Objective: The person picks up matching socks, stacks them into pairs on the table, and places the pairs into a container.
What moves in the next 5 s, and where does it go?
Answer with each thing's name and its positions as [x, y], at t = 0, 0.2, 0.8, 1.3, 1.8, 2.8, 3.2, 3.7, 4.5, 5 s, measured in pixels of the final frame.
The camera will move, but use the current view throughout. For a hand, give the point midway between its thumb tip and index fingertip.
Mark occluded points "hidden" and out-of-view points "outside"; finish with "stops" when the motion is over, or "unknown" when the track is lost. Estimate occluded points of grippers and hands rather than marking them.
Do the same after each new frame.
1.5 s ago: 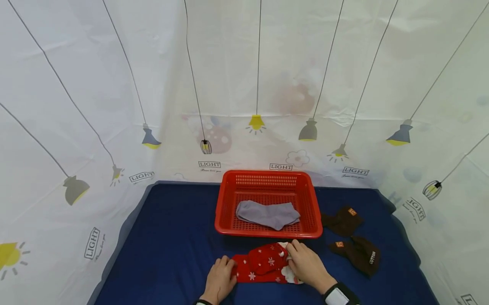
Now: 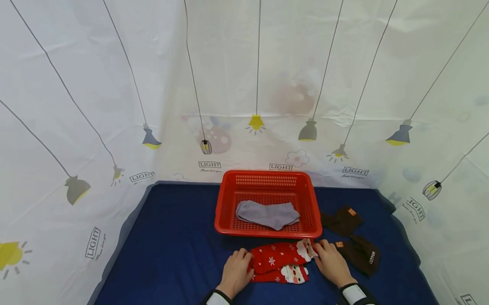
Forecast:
red Santa sock: [280, 255] [280, 255] [280, 254] [280, 255] [280, 255] [268, 263] stops
left hand: [252, 258] [256, 259] [258, 258] [257, 259] [255, 256] [239, 263] stops
right hand: [310, 248] [304, 246] [302, 242] [305, 246] [308, 245] [298, 261] stops

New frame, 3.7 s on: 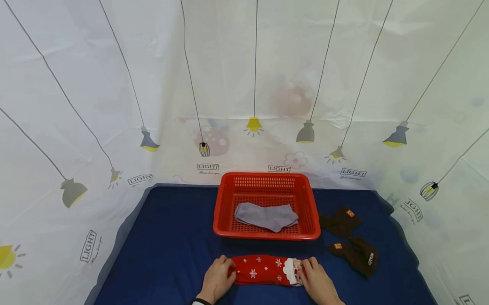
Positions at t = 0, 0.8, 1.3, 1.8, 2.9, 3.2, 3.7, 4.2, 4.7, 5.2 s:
red Santa sock: [266, 269] [266, 269] [266, 269] [267, 269] [267, 263] [268, 260] [270, 255] [267, 245] [266, 233] [266, 221]
red Santa sock: [267, 282] [267, 282] [268, 283] [268, 282] [269, 277] [269, 274] [270, 268] hidden hidden hidden
left hand: [236, 266] [236, 266] [236, 266] [237, 267] [236, 261] [236, 259] [236, 253] [234, 243] [233, 232] [235, 220]
right hand: [298, 265] [296, 266] [296, 267] [296, 268] [300, 262] [302, 260] [303, 253] [301, 242] [299, 230] [298, 219]

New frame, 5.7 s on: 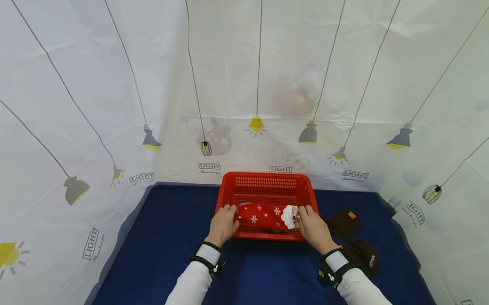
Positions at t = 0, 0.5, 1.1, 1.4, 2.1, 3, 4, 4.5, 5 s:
left hand: [237, 215] [241, 206] [242, 202] [244, 201] [246, 201] [245, 202] [244, 211] [242, 213] [246, 207]
right hand: [297, 213] [295, 204] [293, 201] [293, 201] [293, 201] [291, 206] [293, 214] [291, 212] [283, 208]

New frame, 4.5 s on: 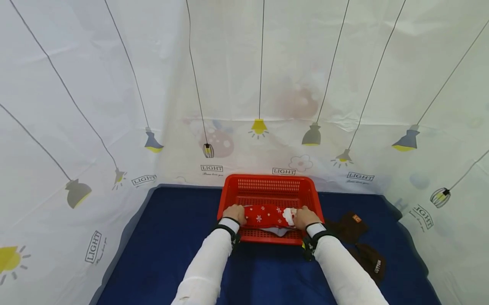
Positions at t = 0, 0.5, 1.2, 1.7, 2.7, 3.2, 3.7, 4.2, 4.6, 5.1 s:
brown sock with orange label: [372, 261] [372, 261] [372, 261] [372, 261] [372, 261] [372, 261] [372, 261] [355, 258] [352, 259] [349, 261]
left hand: [245, 216] [248, 210] [258, 225] [254, 247] [252, 257] [251, 258] stops
right hand: [294, 215] [286, 210] [284, 227] [283, 245] [304, 255] [330, 251] [344, 246] [348, 247] [347, 251] [350, 255]

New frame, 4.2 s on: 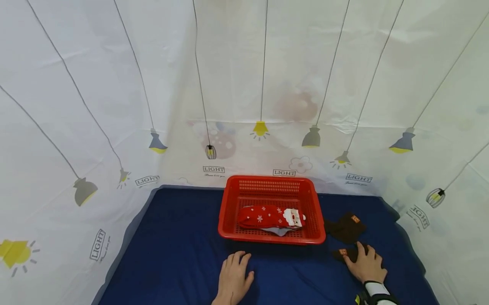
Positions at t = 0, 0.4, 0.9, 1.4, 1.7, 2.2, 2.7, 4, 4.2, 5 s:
brown sock with orange label: [354, 254] [351, 255] [348, 257] [347, 258] [342, 259] [323, 260] [302, 261] [269, 268] [269, 268] [274, 267]
left hand: [252, 258] [250, 258] [250, 259] [251, 259] [252, 260] [252, 260] [253, 261] [257, 262] [257, 261] [262, 263]
right hand: [347, 246] [346, 251] [349, 255] [349, 256] [344, 255] [326, 254] [304, 254] [274, 259] [275, 258] [280, 256]

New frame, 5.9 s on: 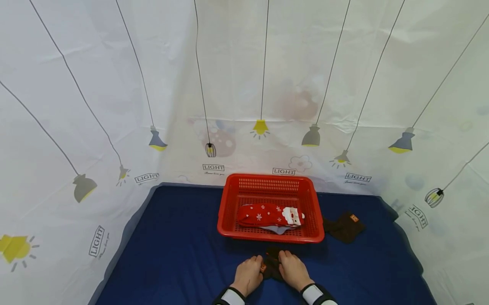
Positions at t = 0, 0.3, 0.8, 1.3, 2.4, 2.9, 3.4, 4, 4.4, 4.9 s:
brown sock with orange label: [272, 265] [274, 266] [275, 266] [275, 264] [283, 253] [285, 255] [285, 255] [284, 252] [256, 256] [250, 252]
left hand: [260, 264] [258, 263] [249, 259] [247, 259] [250, 258] [253, 260] [253, 258] [247, 258] [244, 257] [240, 255]
right hand: [279, 258] [285, 255] [293, 252] [293, 253] [261, 258] [259, 262] [261, 262] [263, 256] [259, 249] [250, 240]

